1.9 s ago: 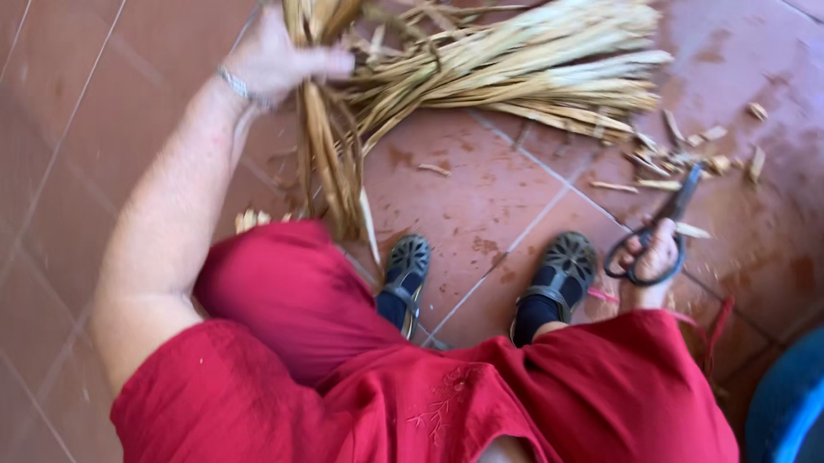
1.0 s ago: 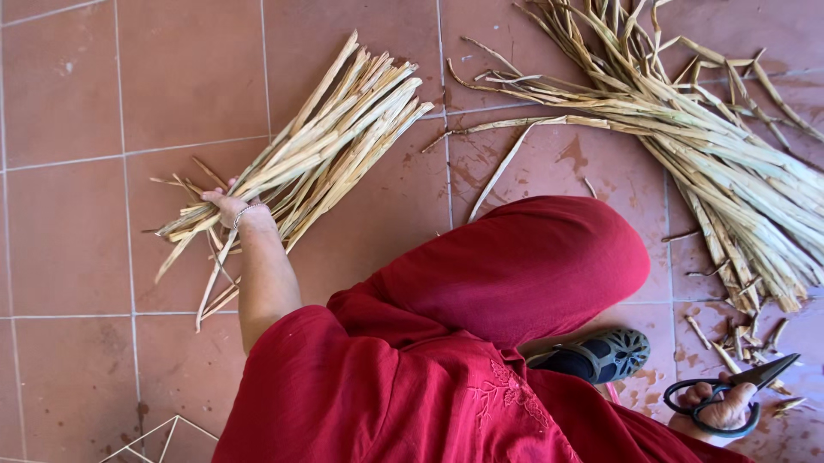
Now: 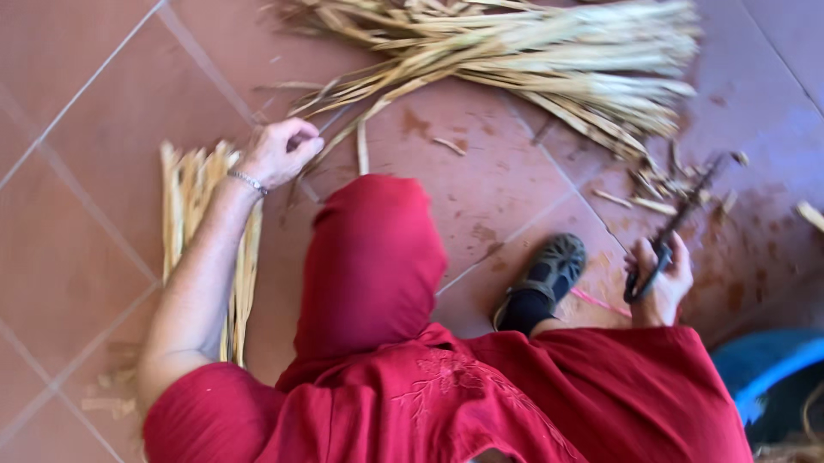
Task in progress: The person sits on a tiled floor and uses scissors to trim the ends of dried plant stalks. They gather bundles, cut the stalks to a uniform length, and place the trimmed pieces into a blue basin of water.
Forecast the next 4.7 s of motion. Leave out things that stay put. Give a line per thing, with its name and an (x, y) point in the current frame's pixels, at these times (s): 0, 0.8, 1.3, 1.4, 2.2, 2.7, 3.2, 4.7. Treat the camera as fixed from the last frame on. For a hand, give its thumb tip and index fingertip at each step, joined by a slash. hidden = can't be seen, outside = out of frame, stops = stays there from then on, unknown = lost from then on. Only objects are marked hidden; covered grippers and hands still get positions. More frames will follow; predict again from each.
black metal scissors: (669, 234) (587, 265) (592, 240) (602, 234) (575, 214) (576, 210) (573, 215) (649, 218)
bundle of long dried stalks: (521, 49) (505, 27) (527, 72) (509, 113) (575, 113) stops
small handful of brown-tipped stalks: hidden hidden hidden hidden (554, 105) (557, 168) (561, 176) (588, 199)
left hand: (320, 147)/(315, 141) (482, 79)/outside (480, 120)/(482, 63) (477, 159)/(484, 87) (548, 114)/(546, 109) (561, 171)/(559, 165) (566, 177)/(563, 177) (588, 209)/(587, 203)
right hand: (644, 246)/(658, 235) (580, 266)/(583, 259) (586, 242)/(585, 237) (593, 238)/(590, 233) (571, 225)/(573, 211) (570, 214)/(577, 203) (562, 219)/(573, 212) (615, 212)/(635, 205)

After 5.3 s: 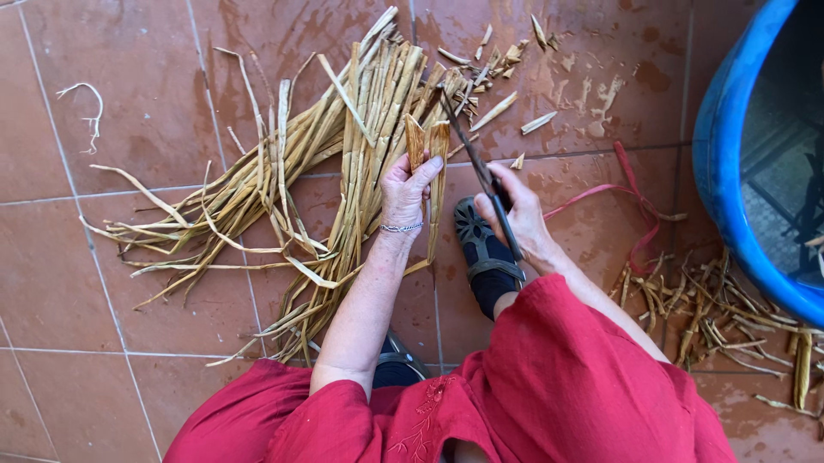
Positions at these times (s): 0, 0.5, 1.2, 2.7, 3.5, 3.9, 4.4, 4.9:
black metal scissors: (489, 186) (479, 191) (507, 187) (480, 188) (499, 179) (488, 174) (485, 181) (504, 176)
small handful of brown-tipped stalks: (427, 157) (431, 154) (313, 106) (435, 161) (431, 103) (424, 142) (439, 140) (400, 122)
left hand: (438, 162)/(433, 156) (439, 159)/(436, 152) (340, 94)/(326, 95) (450, 161)/(457, 170) (436, 114)/(422, 110) (449, 155)/(441, 148) (457, 149)/(457, 144) (418, 128)/(405, 122)
right hand: (476, 197)/(487, 165) (469, 209)/(481, 180) (498, 197)/(495, 190) (478, 199)/(474, 193) (494, 188)/(487, 183) (485, 186)/(488, 165) (482, 189)/(479, 185) (497, 182)/(487, 188)

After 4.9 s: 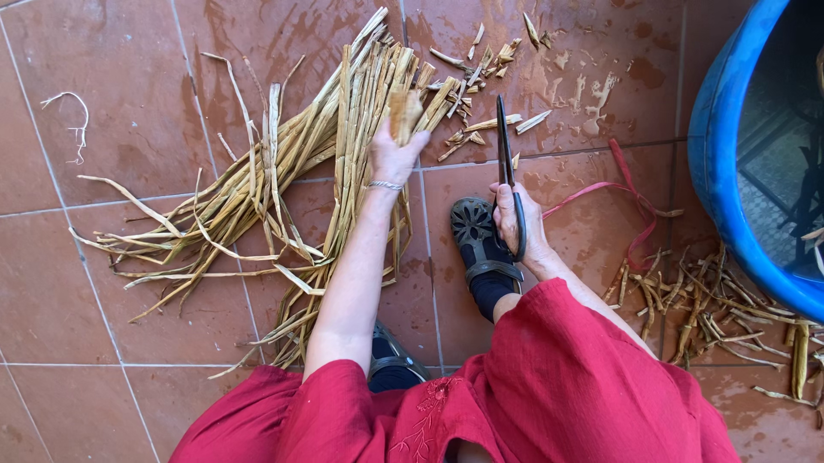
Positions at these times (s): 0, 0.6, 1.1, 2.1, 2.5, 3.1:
black metal scissors: (509, 180) (499, 179) (517, 133) (477, 191) (476, 189) (479, 197)
small handful of brown-tipped stalks: (404, 125) (424, 137) (446, 174) (424, 152) (423, 153) (431, 153)
left hand: (422, 131)/(409, 125) (435, 149)/(431, 141) (458, 191)/(452, 171) (441, 157)/(437, 145) (442, 157)/(437, 147) (447, 160)/(445, 150)
right hand: (502, 186)/(491, 192) (492, 195)/(489, 183) (478, 168)/(496, 134) (470, 208)/(478, 180) (468, 210)/(481, 176) (474, 214)/(481, 195)

